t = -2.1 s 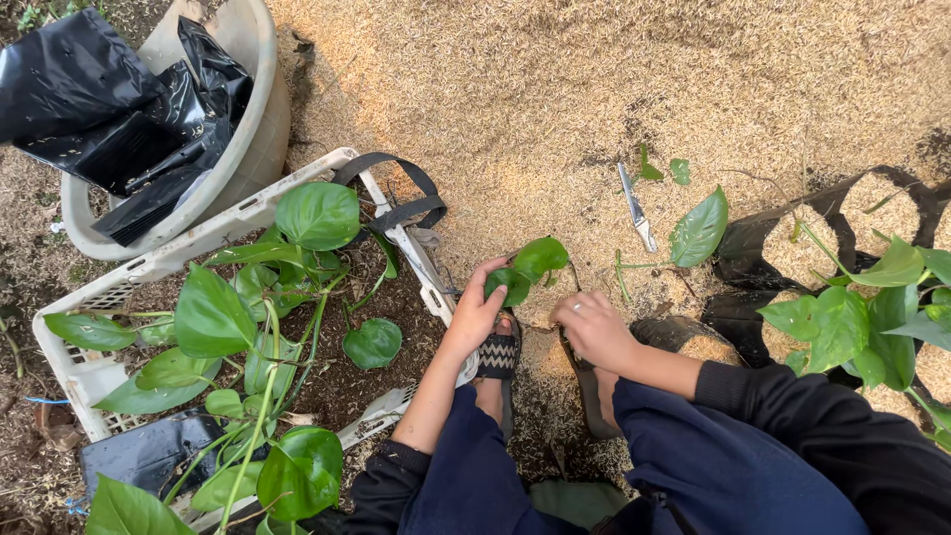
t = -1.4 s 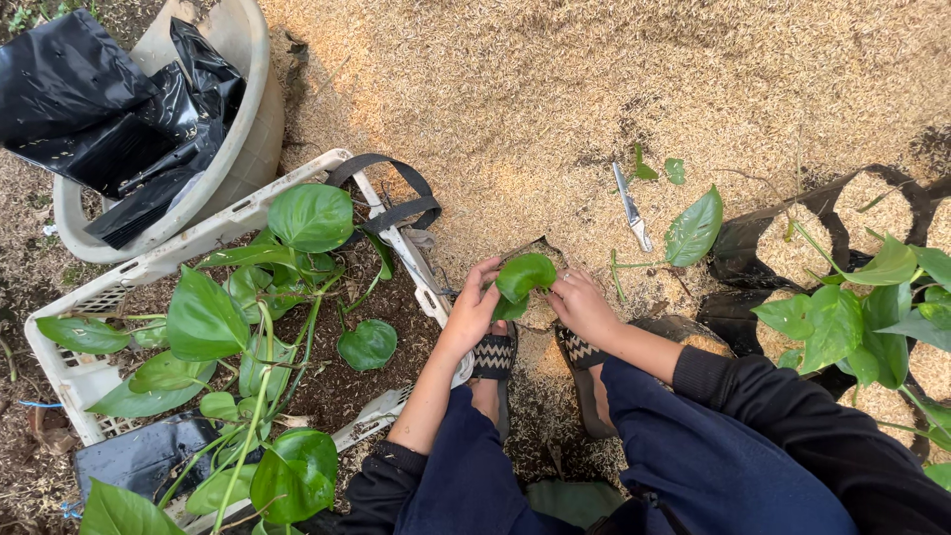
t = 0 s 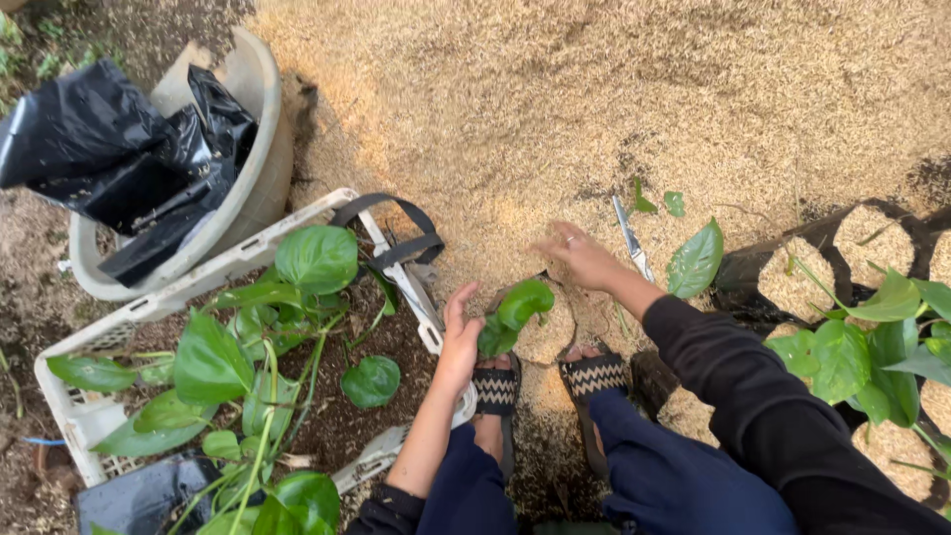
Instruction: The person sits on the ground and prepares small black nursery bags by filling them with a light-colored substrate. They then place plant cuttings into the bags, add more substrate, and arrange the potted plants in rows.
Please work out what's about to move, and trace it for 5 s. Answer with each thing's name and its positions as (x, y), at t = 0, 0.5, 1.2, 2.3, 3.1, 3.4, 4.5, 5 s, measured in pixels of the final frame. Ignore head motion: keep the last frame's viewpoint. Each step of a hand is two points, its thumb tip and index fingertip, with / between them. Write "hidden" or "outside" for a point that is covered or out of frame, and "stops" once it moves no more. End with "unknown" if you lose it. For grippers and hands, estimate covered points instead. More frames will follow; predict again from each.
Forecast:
filled black nursery bag with leafy cutting: (535, 320) (535, 320) (498, 325) (496, 324) (500, 322) (501, 324) (500, 300) (498, 304)
left hand: (475, 321)/(473, 283) (425, 345)/(420, 309) (439, 333)/(435, 298) (438, 353)/(442, 307) (450, 321)/(448, 327) (452, 331)/(448, 335) (470, 330)/(465, 333) (472, 343)/(460, 338)
right hand: (566, 263)/(523, 241) (517, 293)/(539, 266) (511, 338)/(505, 302) (502, 347)/(488, 317) (527, 334)/(528, 295) (541, 330)/(546, 302) (544, 302)/(539, 283) (535, 302)/(537, 286)

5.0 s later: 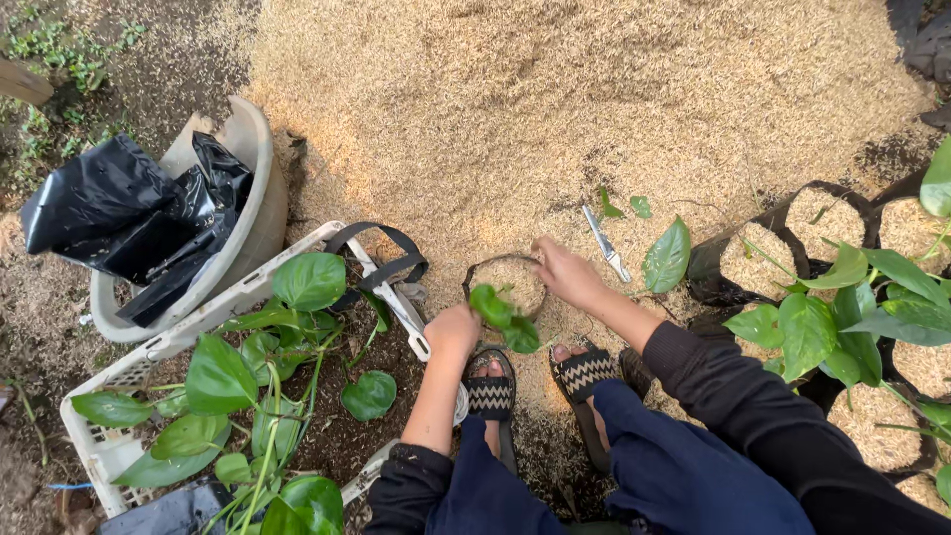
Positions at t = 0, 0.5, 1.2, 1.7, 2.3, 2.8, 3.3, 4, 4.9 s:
left hand: (478, 318)/(466, 316) (481, 313)/(480, 307) (482, 277)/(459, 261) (473, 274)/(470, 289) (472, 282)/(465, 297) (479, 288)/(477, 296) (465, 289)/(460, 296) (503, 324)/(509, 291) (480, 288)/(466, 260)
right hand: (535, 267)/(535, 252) (528, 276)/(514, 267) (550, 270)/(543, 267) (552, 267)/(552, 253) (547, 314)/(543, 270) (541, 237)/(537, 230) (491, 278)/(469, 275) (534, 277)/(515, 267) (541, 268)/(542, 240)

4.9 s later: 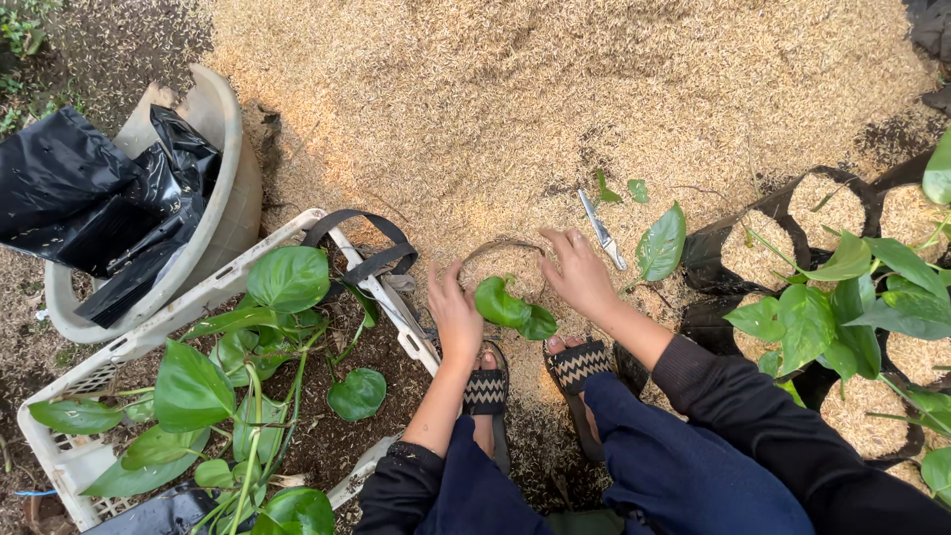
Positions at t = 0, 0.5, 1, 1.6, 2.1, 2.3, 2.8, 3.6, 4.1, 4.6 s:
filled black nursery bag with leafy cutting: (502, 275) (502, 279) (521, 267) (837, 385) outside outside outside outside hidden hidden
left hand: (470, 286)/(454, 255) (478, 274)/(453, 266) (487, 257)/(481, 275) (745, 380)/(715, 371) outside outside outside outside (749, 526)/(698, 518) (447, 308)/(434, 305)
right hand: (537, 263)/(539, 233) (534, 268)/(544, 249) (559, 252)/(556, 233) (937, 380)/(912, 336) outside outside outside outside outside outside

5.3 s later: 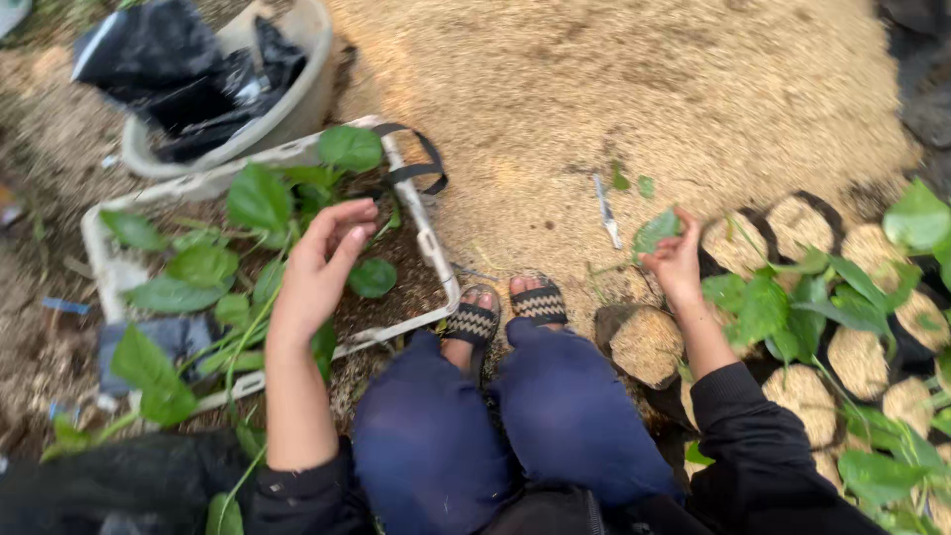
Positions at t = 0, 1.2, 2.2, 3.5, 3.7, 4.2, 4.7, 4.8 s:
single black plastic nursery bag: hidden hidden (293, 110) (347, 128) (352, 129) (356, 143) (376, 150) (368, 145)
flat stack of folded black nursery bags: (157, 352) (152, 320) (325, 131) (353, 150) (361, 151) (367, 166) (382, 182) (386, 180)
left hand: (359, 238)/(365, 216) (97, 318)/(87, 325) (229, 84)/(229, 97) (319, 129)/(308, 116) (330, 130)/(323, 122) (325, 122)/(320, 132) (319, 129)/(327, 115) (295, 124)/(303, 108)
right hand: (643, 260)/(677, 214) (522, 264)/(501, 240) (280, 183)/(258, 135) (332, 103)/(337, 127) (366, 106)/(356, 128) (360, 120)/(370, 127) (372, 97)/(376, 104) (387, 89)/(387, 95)

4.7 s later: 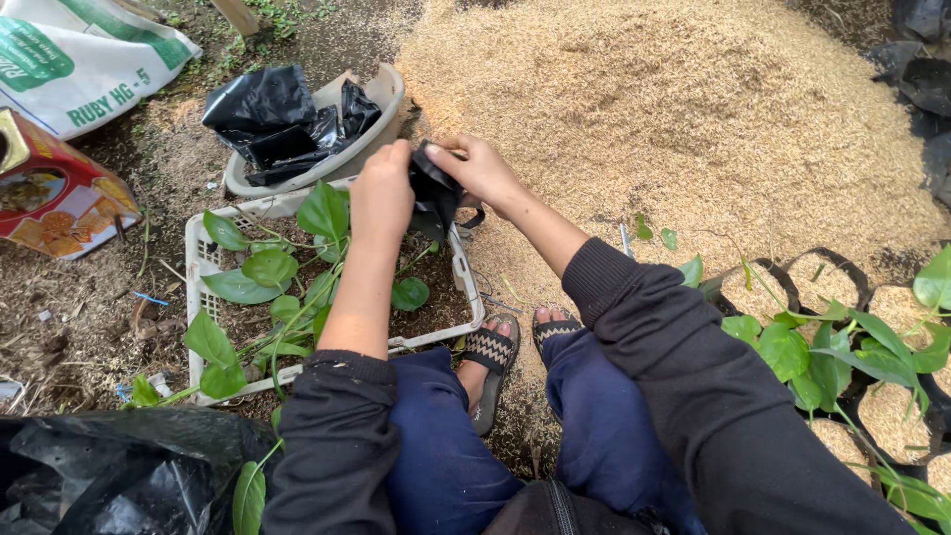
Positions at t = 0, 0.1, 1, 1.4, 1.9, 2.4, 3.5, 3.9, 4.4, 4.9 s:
single black plastic nursery bag: (432, 186) (427, 181) (328, 188) (276, 144) (111, 109) (498, 162) (521, 210) (505, 189) (529, 200) (529, 183)
flat stack of folded black nursery bags: (435, 205) (439, 204) (456, 192) (513, 188) (228, 291) (198, 329) hidden hidden hidden hidden
left hand: (392, 166)/(399, 156) (375, 160)/(383, 149) (300, 159)/(301, 158) (205, 128)/(212, 129) outside (493, 153)/(501, 119) (488, 197)/(497, 188) (476, 185)/(473, 159) (515, 196)/(496, 180) (489, 192)/(483, 164)
right hand: (435, 145)/(437, 151) (447, 140)/(445, 146) (481, 206)/(475, 136) (510, 190)/(502, 177) (258, 278)/(251, 219) (486, 161)/(479, 148) (542, 226)/(515, 198) (517, 215)/(520, 194) (536, 200)/(539, 193) (571, 186)/(578, 187)

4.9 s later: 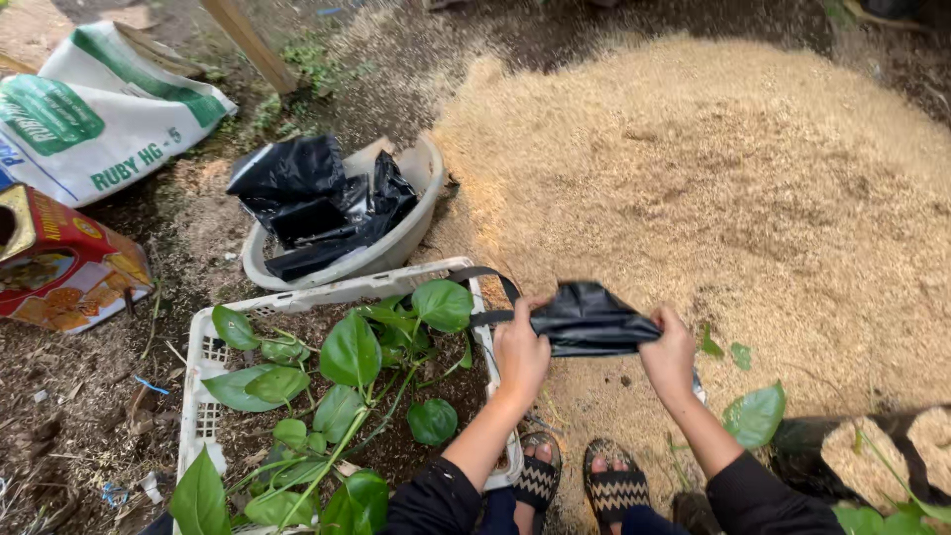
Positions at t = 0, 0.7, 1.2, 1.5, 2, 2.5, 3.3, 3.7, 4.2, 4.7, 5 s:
single black plastic nursery bag: (591, 322) (575, 351) (580, 373) (576, 381) (570, 369) (578, 371) (604, 380) (603, 401) (604, 407) (613, 387) (603, 381)
left hand: (541, 333)/(536, 302) (553, 345)/(543, 319) (551, 366)/(544, 342) (551, 381)/(541, 358) (546, 351)/(536, 338) (543, 350)/(548, 336) (568, 362)/(559, 335) (605, 414)/(608, 397) (600, 430)/(608, 388) (619, 457)/(580, 434) (586, 401)/(588, 401)
right hand: (643, 324)/(652, 328) (598, 345)/(631, 294) (586, 358)/(587, 325) (563, 266)/(594, 208) (562, 280)/(540, 256) (580, 342)/(569, 331) (594, 393)/(583, 368) (620, 384)/(643, 370) (639, 394)/(645, 380) (653, 369)/(650, 346) (621, 368)/(631, 359)

